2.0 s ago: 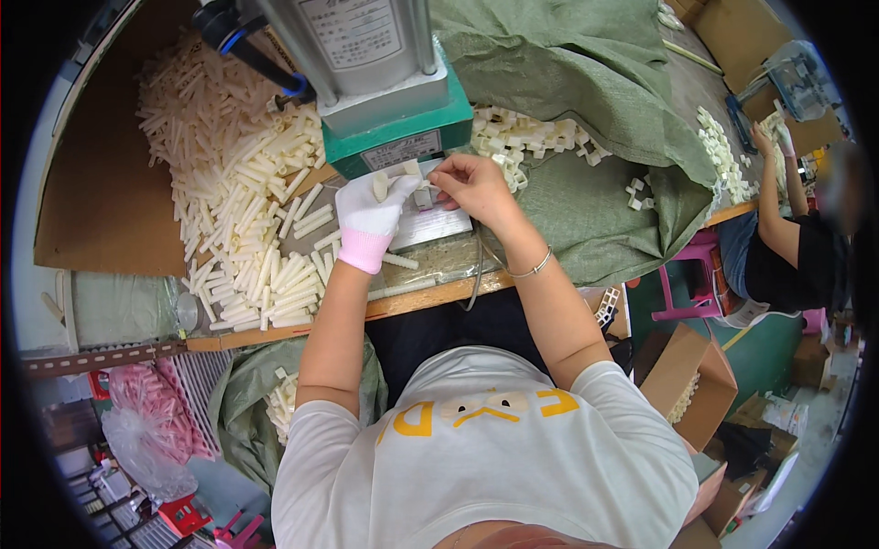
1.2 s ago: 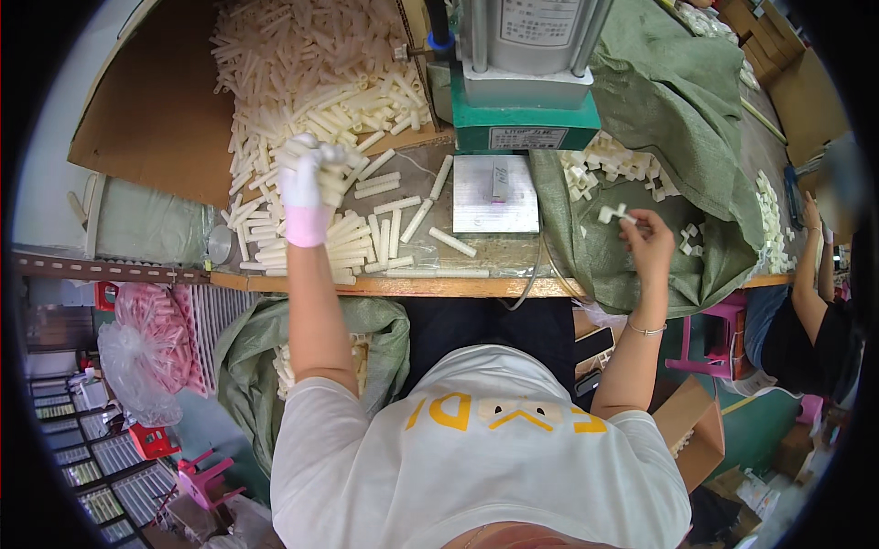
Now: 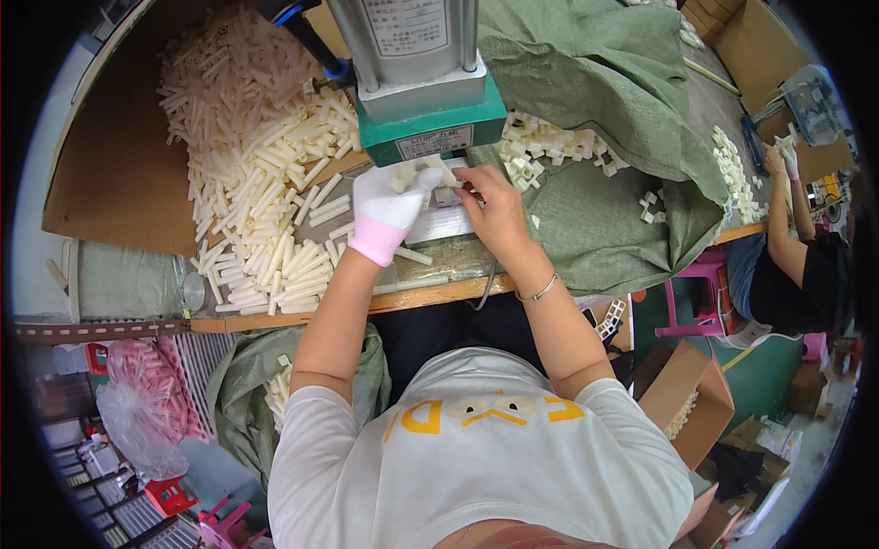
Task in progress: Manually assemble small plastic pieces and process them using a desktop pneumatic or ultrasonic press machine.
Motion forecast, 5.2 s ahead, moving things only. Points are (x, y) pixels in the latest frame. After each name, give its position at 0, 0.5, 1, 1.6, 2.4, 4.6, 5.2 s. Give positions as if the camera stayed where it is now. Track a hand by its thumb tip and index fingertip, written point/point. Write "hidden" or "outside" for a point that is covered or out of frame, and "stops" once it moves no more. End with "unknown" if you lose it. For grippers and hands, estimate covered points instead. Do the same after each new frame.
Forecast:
white plastic connector: hidden hidden hidden (563, 174) (441, 170) hidden hidden
cream plastic tubes: hidden hidden hidden hidden hidden (377, 172) (419, 172)
left hand: (431, 173)/(425, 162) (442, 178)/(433, 170) (440, 179)/(429, 175) (301, 397)/(287, 387) (332, 206)/(331, 198) (404, 181)/(399, 179) (440, 176)/(430, 171)
right hand: (464, 191)/(460, 173) (465, 193)/(461, 175) (546, 170)/(549, 160) (566, 179)/(562, 171) (458, 184)/(450, 163) (464, 178)/(463, 178) (536, 162)/(533, 162)

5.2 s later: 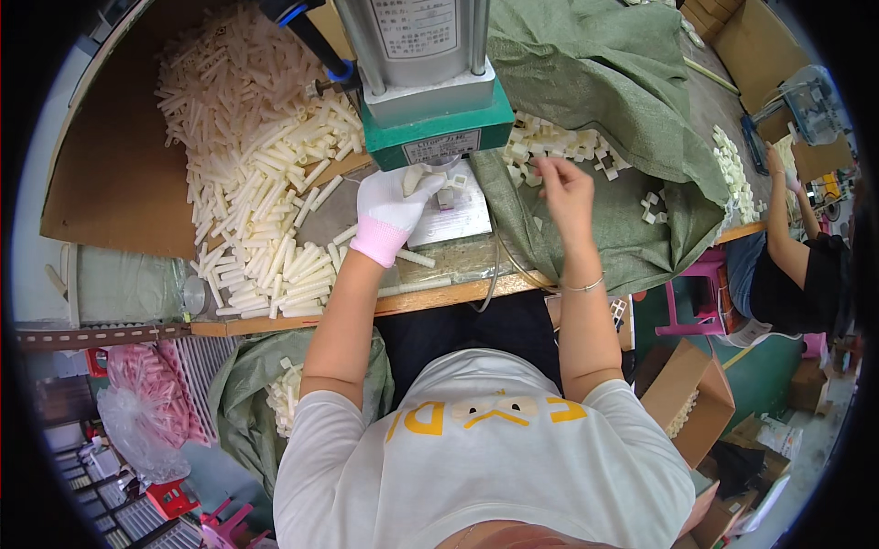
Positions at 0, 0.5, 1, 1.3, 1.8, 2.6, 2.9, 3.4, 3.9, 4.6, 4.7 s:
white plastic connector: (450, 183) (342, 199) hidden hidden hidden hidden hidden hidden hidden hidden hidden
cream plastic tubes: (416, 176) (305, 173) hidden hidden hidden hidden hidden hidden hidden hidden hidden
white plastic connector: hidden (546, 170) (450, 180) (448, 179) (442, 183) (449, 181) (366, 289) hidden hidden hidden hidden
cream plastic tubes: hidden hidden (332, 177) (362, 182) (395, 179) (413, 178) (325, 275) hidden hidden hidden hidden
white plastic connector: hidden hidden hidden hidden hidden hidden (558, 196) (473, 180) (444, 186) stops
cream plastic tubes: hidden hidden hidden hidden hidden hidden hidden hidden (378, 208) (424, 173) (424, 173)
left hand: (438, 180)/(427, 174) (328, 171)/(326, 167) (332, 193)/(326, 181) (399, 177)/(392, 161) (428, 171)/(421, 160) (440, 181)/(428, 173) (352, 290)/(340, 282) (310, 285)/(305, 279) (373, 221)/(374, 213) (442, 181)/(427, 172) (445, 181)/(428, 173)
right hand: (533, 162)/(530, 163) (560, 175)/(555, 172) (474, 170)/(460, 172) (460, 185)/(461, 195) (449, 184)/(466, 202) (544, 230)/(539, 215) (563, 217)/(561, 201) (496, 184)/(485, 169) (465, 181)/(461, 177) (474, 179)/(474, 172) (513, 162)/(518, 150)

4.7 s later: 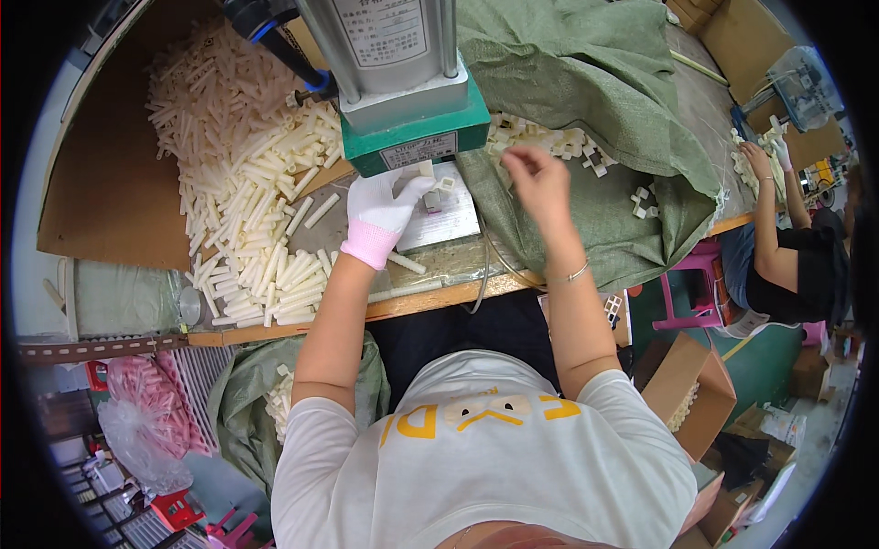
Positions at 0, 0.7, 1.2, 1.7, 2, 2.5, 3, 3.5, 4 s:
white plastic connector: hidden (548, 174) (446, 187) (434, 187) (435, 189) (435, 184) (439, 181) (332, 204) hidden
cream plastic tubes: hidden (302, 172) (329, 183) (400, 179) (407, 179) (407, 179) (411, 180) (291, 188) hidden
white plastic connector: hidden hidden hidden hidden hidden hidden hidden (537, 155) (454, 176)
left hand: (434, 183)/(418, 176) (320, 181)/(314, 176) (356, 193)/(354, 184) (417, 179)/(414, 170) (427, 183)/(422, 179) (426, 180)/(422, 176) (431, 182)/(418, 185) (303, 175)/(310, 175) (312, 212)/(302, 215)
right hand: (503, 162)/(508, 150) (561, 190)/(560, 171) (470, 168)/(456, 168) (446, 177)/(451, 186) (445, 182)/(455, 190) (449, 193)/(450, 180) (513, 167)/(519, 146) (548, 164)/(552, 158) (467, 187)/(469, 170)

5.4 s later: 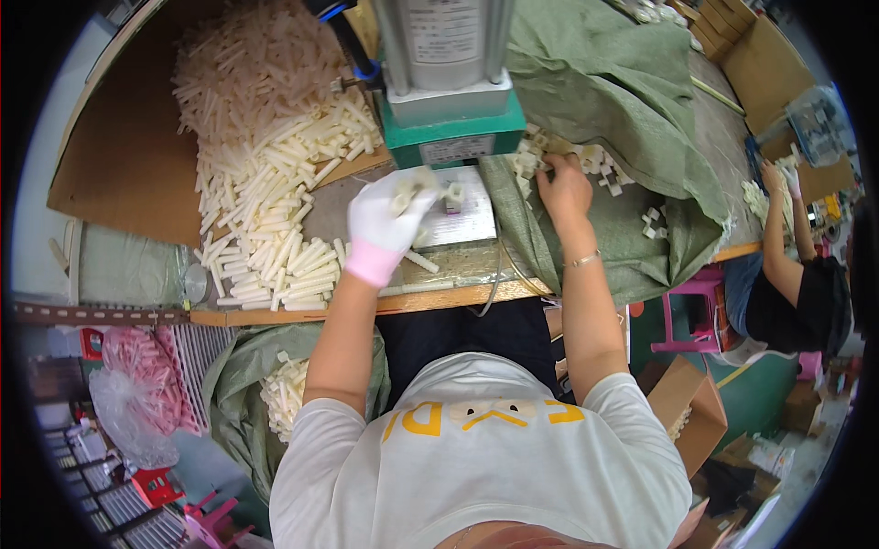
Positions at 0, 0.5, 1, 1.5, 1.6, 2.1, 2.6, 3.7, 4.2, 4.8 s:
white plastic connector: hidden (570, 173) (481, 180) (465, 181) (466, 178) (463, 181) hidden hidden hidden hidden
cream plastic tubes: hidden (421, 253) (415, 247) (426, 175) (428, 173) (429, 176) hidden hidden hidden hidden
white plastic connector: hidden hidden hidden hidden hidden hidden (587, 185) (459, 183) (460, 185) (466, 183)
cream plastic tubes: hidden hidden hidden hidden hidden hidden (417, 259) (371, 203) (428, 174) (449, 183)
left hand: (428, 198)/(424, 195) (310, 310)/(304, 297) (411, 263)/(410, 249) (451, 170)/(446, 163) (455, 170)/(450, 161) (452, 181)/(437, 177) (418, 273)/(420, 263) (390, 211)/(363, 217) (453, 174)/(444, 167) (470, 181)/(456, 174)
right hand: (543, 173)/(551, 161) (575, 181)/(579, 169) (496, 191)/(498, 173) (474, 195)/(477, 179) (475, 194)/(478, 177) (608, 192)/(621, 177) (593, 196)/(594, 184) (475, 182)/(473, 180) (473, 187)/(471, 185) (598, 205)/(606, 196)

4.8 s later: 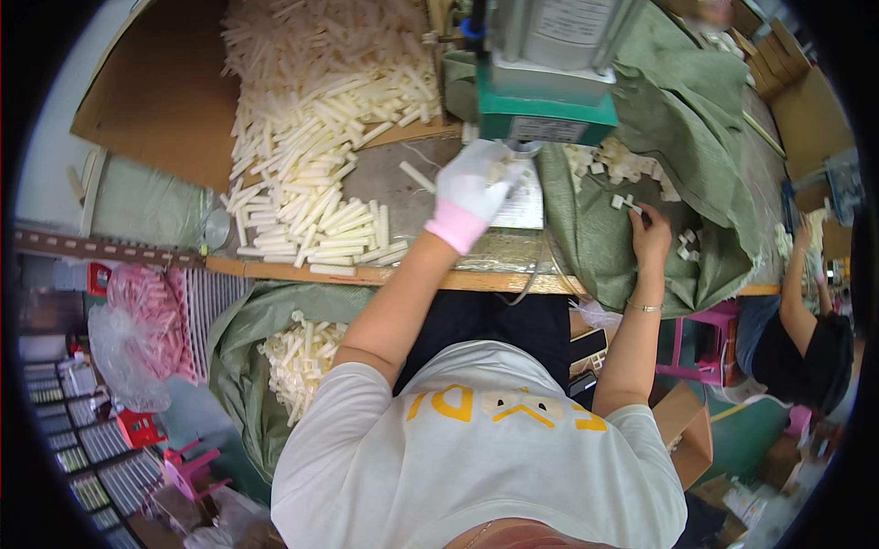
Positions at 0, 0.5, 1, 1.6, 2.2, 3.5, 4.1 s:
white plastic connector: (626, 205) (597, 182) (506, 171) (512, 169) (512, 170) hidden hidden
cream plastic tubes: hidden (408, 167) (441, 153) (460, 157) (477, 155) hidden hidden
white plastic connector: hidden hidden hidden hidden hidden (627, 194) (504, 172)
left hand: (520, 169)/(506, 159) (419, 173)/(399, 175) (473, 159)/(471, 154) (479, 163)/(489, 157) (501, 155)/(496, 149) (327, 274)/(328, 264) (450, 168)/(453, 152)
right hand: (633, 214)/(642, 206) (604, 198)/(609, 182) (522, 184)/(526, 166) (524, 183)/(525, 167) (521, 184)/(523, 167) (626, 218)/(631, 202) (524, 180)/(521, 169)

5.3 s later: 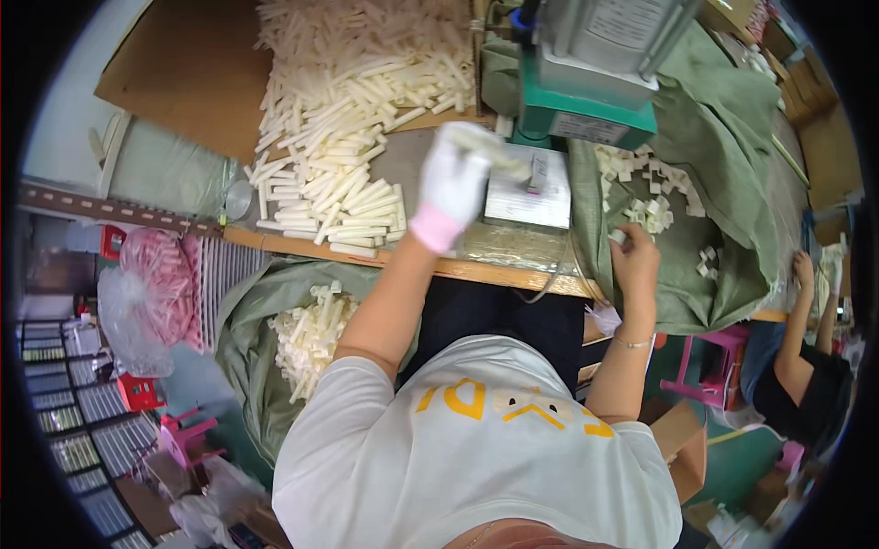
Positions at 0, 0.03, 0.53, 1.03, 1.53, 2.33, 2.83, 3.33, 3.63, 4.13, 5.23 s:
white plastic connector: (515, 169) (480, 174) hidden hidden hidden hidden hidden hidden hidden hidden hidden
cream plastic tubes: (472, 143) (438, 144) hidden hidden hidden hidden hidden hidden hidden hidden hidden
white plastic connector: (618, 236) (622, 236) (615, 198) (583, 174) (543, 168) (534, 163) (541, 165) (500, 162) hidden hidden hidden
cream plastic tubes: hidden hidden (362, 200) (388, 160) (432, 156) (497, 146) (515, 148) (482, 151) hidden hidden hidden
white plastic connector: hidden hidden hidden hidden hidden hidden hidden hidden (609, 217) (623, 175) (540, 168)
cream plastic tubes: hidden hidden hidden hidden hidden hidden hidden hidden (434, 148) (418, 154) (504, 152)
left hand: (480, 155)/(474, 143) (450, 155)/(446, 144) (380, 211)/(364, 193) (407, 162)/(403, 158) (451, 167)/(435, 163) (526, 143)/(523, 136) (536, 161)/(524, 144) (504, 151)/(494, 146) (430, 150)/(434, 145) (438, 171)/(442, 158) (528, 161)/(521, 151)
right hand: (610, 241)/(618, 229) (616, 240)/(624, 229) (618, 205)/(622, 187) (604, 184)/(600, 172) (567, 169)/(561, 164) (540, 167)/(541, 172) (623, 173)/(614, 174) (597, 213)/(602, 206) (604, 223)/(611, 213) (632, 188)/(630, 183) (654, 182)/(638, 185)

